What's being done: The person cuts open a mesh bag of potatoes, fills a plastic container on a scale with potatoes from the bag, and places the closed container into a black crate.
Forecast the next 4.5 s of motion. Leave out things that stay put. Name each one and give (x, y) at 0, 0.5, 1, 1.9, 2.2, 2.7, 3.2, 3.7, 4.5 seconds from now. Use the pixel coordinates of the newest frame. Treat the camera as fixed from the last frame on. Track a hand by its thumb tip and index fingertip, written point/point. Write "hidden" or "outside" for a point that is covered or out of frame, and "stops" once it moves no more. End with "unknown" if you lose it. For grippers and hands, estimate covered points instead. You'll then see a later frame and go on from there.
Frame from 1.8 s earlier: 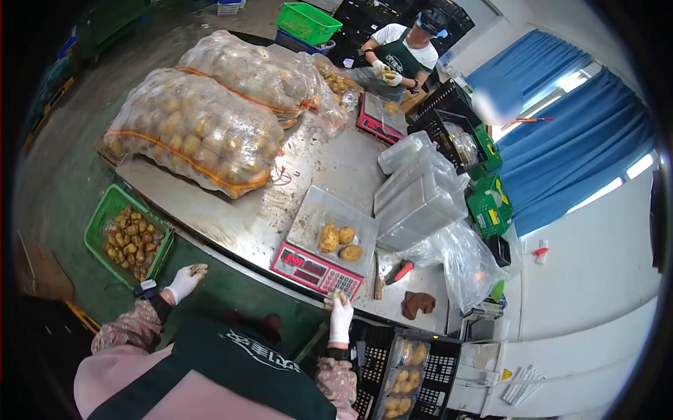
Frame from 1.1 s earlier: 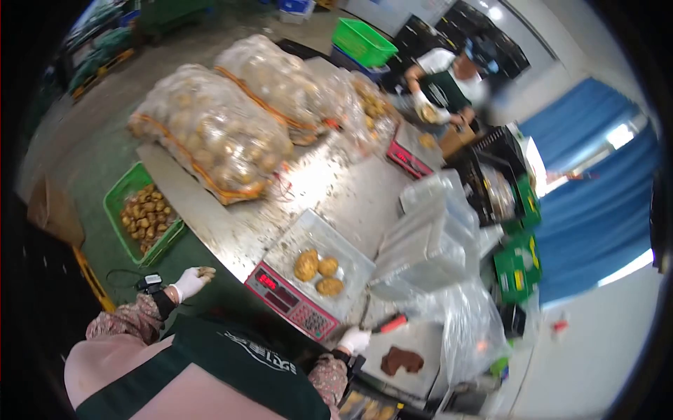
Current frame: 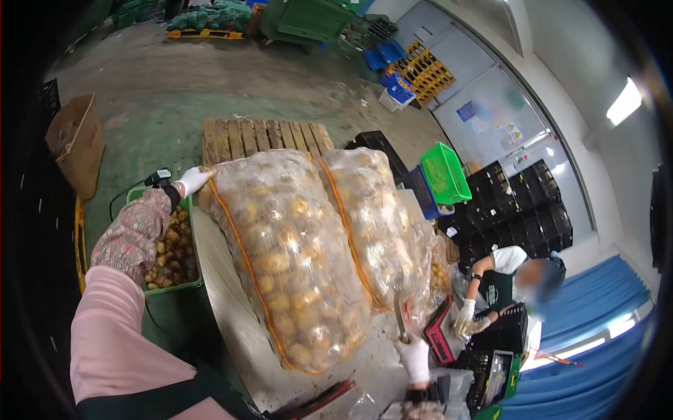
wooden-handled knife: (400, 318) hidden hidden (346, 285) (303, 212) (296, 215) (304, 241) (308, 251) (337, 301)
mesh bag of potatoes: (289, 257) (288, 259) (290, 260) (294, 283) (292, 283) (293, 285) (292, 283) (289, 283) (283, 280)
left hand: (213, 173)/(209, 175) (214, 165)/(211, 180) (210, 172)/(201, 181) (223, 185)/(222, 188) (220, 186)/(220, 188) (220, 187)/(220, 188) (219, 186)/(220, 183) (288, 227)/(285, 225) (287, 263)/(287, 252)
right hand: (397, 341)/(400, 343) (367, 293)/(365, 293) (369, 295)/(363, 296) (347, 295)/(359, 288) (319, 232)/(328, 226) (301, 233)/(309, 231) (315, 268)/(322, 262) (315, 274)/(323, 273) (344, 329)/(348, 315)

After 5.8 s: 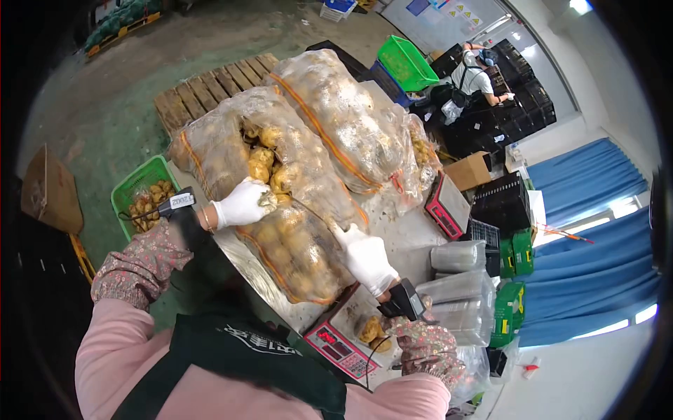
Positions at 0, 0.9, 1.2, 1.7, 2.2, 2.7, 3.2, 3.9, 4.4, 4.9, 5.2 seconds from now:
wooden-handled knife: (318, 216) (353, 241) (338, 245) (338, 251) (359, 268) (369, 282) (372, 305) (375, 306) (361, 303) (365, 307) (362, 303)
mesh bag of potatoes: (268, 191) (283, 198) (283, 200) (284, 203) (288, 202) (295, 210) (302, 215) (306, 221) (312, 224) stops
left hand: (273, 209)/(267, 201) (297, 229)/(289, 218) (296, 230)/(291, 218) (305, 245)/(297, 234) (312, 258)/(304, 236) (317, 271)/(311, 263) (320, 284)/(317, 277) (323, 301)/(315, 291) (329, 301)/(330, 293) (329, 305)/(329, 297) (335, 303)/(336, 294)
right hand: (345, 248)/(336, 229) (361, 262)/(364, 255) (351, 267)/(350, 255) (351, 270)/(353, 262) (368, 285)/(368, 273) (378, 303)/(379, 289) (378, 323)/(379, 310) (381, 325)/(380, 314) (374, 319)/(367, 306) (379, 323)/(372, 314) (373, 319)/(369, 313)

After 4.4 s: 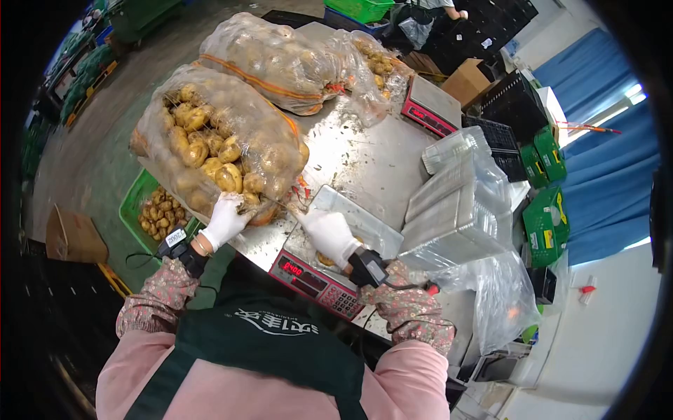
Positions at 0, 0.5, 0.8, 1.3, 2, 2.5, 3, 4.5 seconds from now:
wooden-handled knife: (288, 208) (299, 213) (298, 210) (304, 214) (346, 206) (428, 297) (409, 295) (411, 302)
left hand: (252, 213)/(252, 204) (262, 221)/(258, 211) (264, 216)/(262, 205) (265, 219)/(262, 211) (253, 233)/(257, 227) (197, 247)/(193, 229) (166, 165)/(174, 142) (236, 101)/(248, 86)
right hand: (314, 227)/(298, 211) (325, 232)/(312, 222) (319, 229)/(313, 223) (327, 231)/(318, 222) (360, 226)/(355, 205) (426, 309)/(428, 311) (403, 305)/(408, 306) (405, 314)/(406, 314)

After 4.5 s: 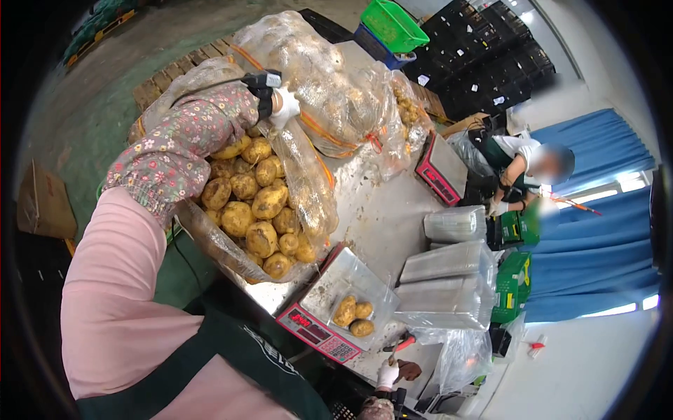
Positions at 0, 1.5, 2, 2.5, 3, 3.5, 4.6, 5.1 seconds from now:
wooden-handled knife: (394, 352) (387, 332) (378, 337) stops
small round potato: (278, 266) (278, 266) (278, 266) (278, 266) (278, 263) (291, 277) (382, 329) (379, 316)
left hand: (274, 131)/(290, 116) (85, 261)/(94, 257) (217, 279)/(218, 264) (237, 255)/(238, 239) (234, 266)/(246, 252) (231, 264)/(239, 248) (335, 302)/(345, 290) (336, 279)/(342, 264)
right hand: (386, 359)/(386, 359) (374, 336)/(375, 339) (389, 344)/(395, 347) (363, 339)/(369, 333) (268, 268)/(293, 267) (281, 294)/(304, 267) (377, 337)/(404, 333) (385, 337)/(401, 332)

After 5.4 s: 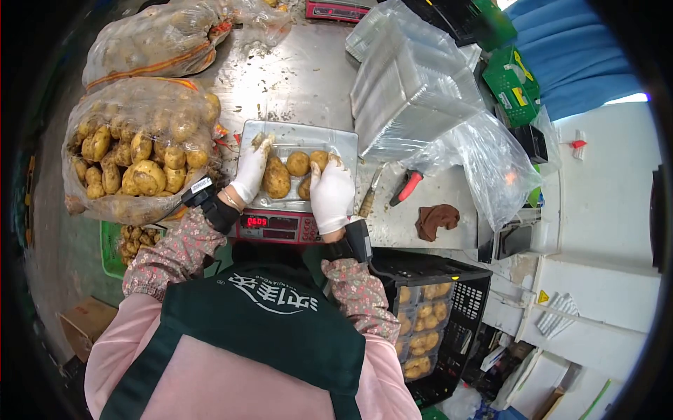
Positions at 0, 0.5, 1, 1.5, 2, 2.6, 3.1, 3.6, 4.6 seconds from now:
mesh bag of potatoes: (140, 149) (140, 149) (140, 149) (140, 149) (140, 149) (140, 149) (140, 149) (140, 149) (124, 154)
clear plastic clamshell container: (297, 174) (298, 175) (299, 173) (319, 209) (431, 318) (409, 316) (418, 326) hidden hidden
clear plastic clamshell container: hidden hidden hidden hidden hidden (411, 98) (329, 143) (301, 178) (301, 178)
small round potato: (319, 161) (319, 161) (319, 161) (342, 227) (408, 334) hidden hidden hidden hidden
left hand: (267, 138)/(274, 137) (266, 172)/(263, 154) (259, 194)/(256, 193) (261, 160)/(276, 155) (443, 148)/(452, 120) (436, 83)/(427, 78) (313, 187)/(308, 180) (166, 227)/(153, 207) (78, 196)/(78, 193)
right hand: (314, 168)/(329, 166) (357, 198)/(359, 192) (333, 202)/(332, 200) (396, 263)/(390, 244) (442, 335)/(440, 322) (419, 308)/(407, 308) (458, 308)/(465, 300) (330, 246)/(334, 230) (138, 205)/(137, 204)

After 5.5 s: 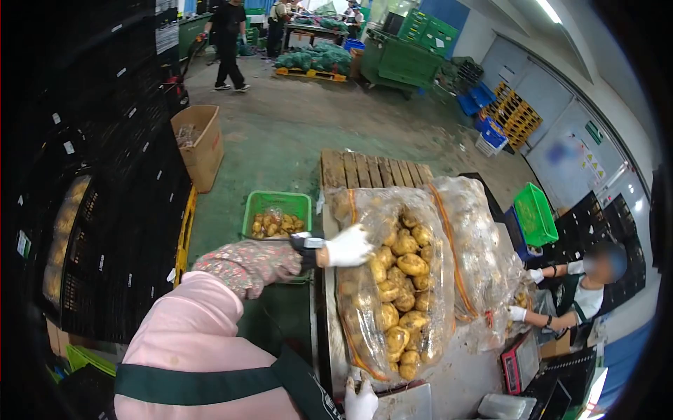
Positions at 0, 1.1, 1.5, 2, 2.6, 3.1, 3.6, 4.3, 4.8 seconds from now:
large yellow potato: (396, 341) (397, 336) (414, 342) (428, 376) outside outside stops
brown muddy potato: hidden (388, 290) (391, 290) (400, 307) (396, 412) (393, 419) (386, 416) outside outside
left hand: (368, 258)/(364, 250) (390, 286)/(398, 270) (385, 302)/(393, 280) (400, 284)/(417, 299) (407, 401)/(411, 406) (400, 408)/(403, 414) (395, 411)/(399, 410) (410, 384)/(413, 379) (413, 341)/(424, 309)
right hand: (351, 379)/(360, 374) (387, 337)/(405, 347) (411, 342)/(419, 340) (445, 387)/(433, 364) outside outside (374, 418)/(400, 414) outside outside

